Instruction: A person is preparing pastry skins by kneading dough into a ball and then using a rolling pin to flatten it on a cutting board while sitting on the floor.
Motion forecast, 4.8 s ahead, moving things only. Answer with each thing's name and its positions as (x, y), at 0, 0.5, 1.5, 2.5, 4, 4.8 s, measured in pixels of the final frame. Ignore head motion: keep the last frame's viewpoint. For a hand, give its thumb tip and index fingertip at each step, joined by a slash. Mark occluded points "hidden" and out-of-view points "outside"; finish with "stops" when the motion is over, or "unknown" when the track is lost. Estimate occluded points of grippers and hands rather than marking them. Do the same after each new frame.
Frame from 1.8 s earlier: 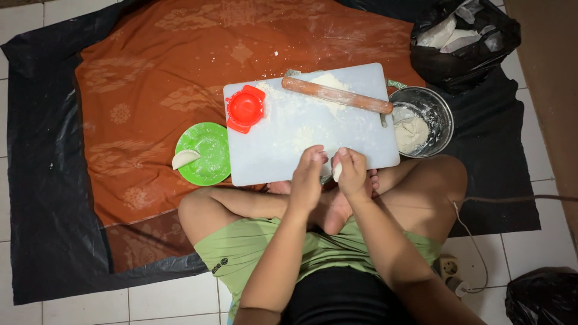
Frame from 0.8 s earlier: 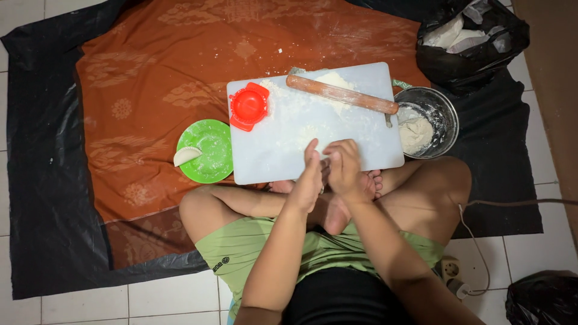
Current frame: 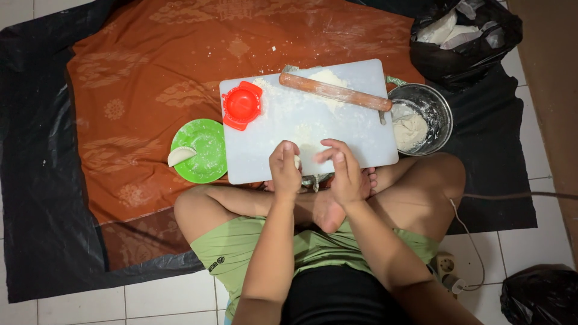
small piece of white dough: (296, 162) (338, 162) hidden hidden hidden (328, 158)
left hand: (288, 143)/(300, 157) (310, 150)/(319, 147) (306, 152)/(307, 149) (296, 147)/(301, 165) (296, 144)/(306, 139) (329, 158)/(317, 135)
right hand: (342, 154)/(323, 141) (318, 152)/(330, 167) (321, 177)/(305, 163) (327, 177)/(312, 157) (314, 180)/(303, 159) (347, 142)/(330, 144)

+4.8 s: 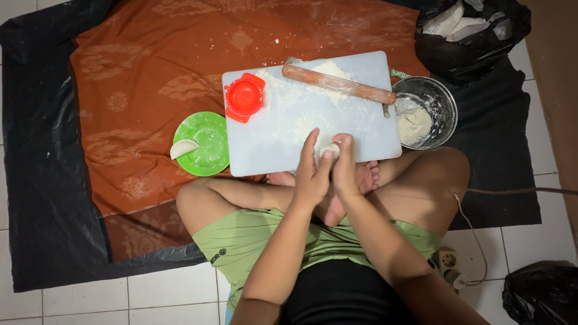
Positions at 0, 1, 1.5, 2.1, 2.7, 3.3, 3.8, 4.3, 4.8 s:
small piece of white dough: (329, 152) (346, 152) (290, 150) (328, 166) (295, 149) (309, 148) (320, 146) (307, 150) (347, 155)
left hand: (329, 151)/(317, 128) (315, 145)/(316, 140) (296, 134)/(298, 140) (300, 140)/(312, 137) (302, 137)/(304, 136) (304, 138)/(299, 131) (326, 144)/(320, 128) (290, 132)/(308, 140) (322, 150)/(319, 143)
right hand: (348, 135)/(331, 138) (326, 143)/(336, 154) (337, 160)/(311, 137) (333, 159)/(319, 161) (348, 151)/(313, 129) (323, 150)/(312, 157) (335, 137)/(331, 136) (322, 179)/(307, 147) (331, 146)/(346, 150)

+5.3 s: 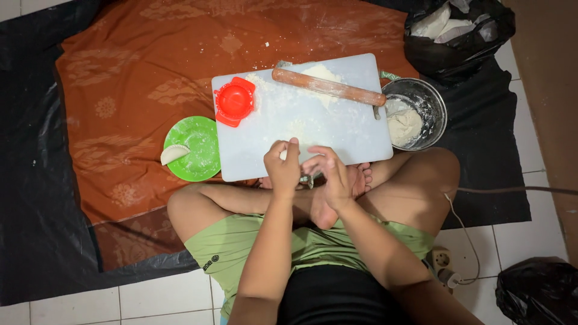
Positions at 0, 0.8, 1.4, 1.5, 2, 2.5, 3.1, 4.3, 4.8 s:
small piece of white dough: (284, 155) (342, 159) (312, 165) (307, 166) (323, 139) hidden hidden hidden (328, 140)
left hand: (294, 139)/(298, 154) (308, 156)/(316, 146) (295, 148)/(306, 163) (298, 150)/(317, 163) (251, 145)/(279, 138) (241, 157)/(255, 147) (242, 157)/(248, 150) (244, 155)/(254, 154) (241, 157)/(252, 156)
right hand: (334, 159)/(311, 148) (323, 154)/(334, 162) (319, 183)/(306, 169) (305, 202)/(295, 178) (310, 134)/(320, 145) (282, 152)/(289, 126) (283, 159)/(276, 146) (319, 134)/(315, 124) (333, 136)/(329, 134)

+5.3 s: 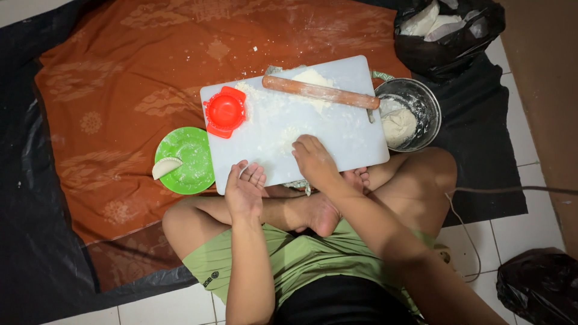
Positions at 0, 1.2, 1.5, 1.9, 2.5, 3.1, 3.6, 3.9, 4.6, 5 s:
wooden rolling pin: (321, 92) (321, 92) (321, 92) (321, 93) (310, 136) (311, 145) (311, 145) (310, 129) (311, 124) (311, 146)
left hand: (233, 165)/(243, 163) (236, 165)/(248, 164) (235, 163)/(247, 163) (236, 157)/(246, 156) (290, 119)/(275, 107) (296, 133)/(274, 116) (291, 142)/(275, 124) (292, 111)/(270, 93) (293, 107)/(260, 90) (301, 148)/(266, 127)
right hand: (293, 151)/(294, 145) (280, 146)/(281, 130) (286, 146)/(282, 127) (333, 102)/(330, 90) (319, 132)/(320, 113) (328, 133)/(323, 118) (332, 141)/(322, 126) (326, 100)/(324, 88) (320, 96)/(331, 69) (324, 146)/(336, 121)

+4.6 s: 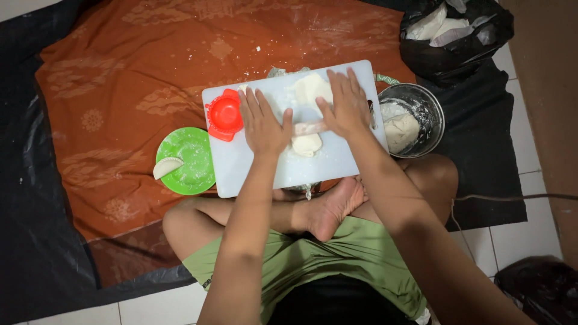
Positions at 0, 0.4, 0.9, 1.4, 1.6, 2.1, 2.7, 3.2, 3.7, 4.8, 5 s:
wooden rolling pin: (309, 128) (309, 151) (310, 139) (318, 136) (325, 126) (331, 128) (307, 143) (305, 143) (308, 149) (305, 144) (306, 150)
left hand: (291, 111)/(258, 93) (298, 152)/(263, 131) (294, 137)/(271, 115) (295, 174)/(290, 158) (309, 163)/(306, 143) (276, 149)/(273, 138) (278, 116)/(265, 102) (286, 129)/(263, 107) (289, 144)/(268, 124) (286, 137)/(265, 118) (289, 147)/(267, 128)
right hand: (318, 100)/(329, 73) (322, 151)/(334, 125) (323, 125)/(334, 109) (339, 148)/(345, 133) (344, 142)/(353, 128) (350, 144)/(360, 130) (319, 118)/(329, 103) (321, 123)/(330, 108) (325, 137)/(332, 116) (320, 131)/(327, 106) (321, 140)/(327, 118)

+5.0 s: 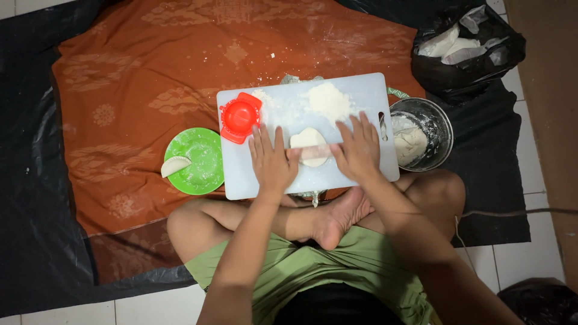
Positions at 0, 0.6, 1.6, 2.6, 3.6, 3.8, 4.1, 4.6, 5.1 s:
small piece of white dough: (310, 147) (310, 147) (317, 133) (321, 151) stops
wooden rolling pin: (315, 152) (317, 149) (366, 111) (321, 144) (325, 146) (323, 138) (327, 167) (321, 159) (322, 138)
left hand: (299, 148)/(279, 128) (302, 150)/(282, 132) (307, 133)/(310, 131) (303, 122)/(290, 105) (310, 129)/(286, 108) (301, 112)/(282, 93) (318, 167)/(295, 146) (305, 153)/(285, 135) (303, 121)/(283, 103)
right hand: (330, 143)/(338, 122) (331, 144)/(339, 120) (376, 136)/(389, 124) (335, 117)/(339, 99) (339, 117)/(348, 95) (341, 101)/(348, 84) (343, 155)/(353, 134) (334, 147)/(348, 129) (338, 107)/(347, 91)

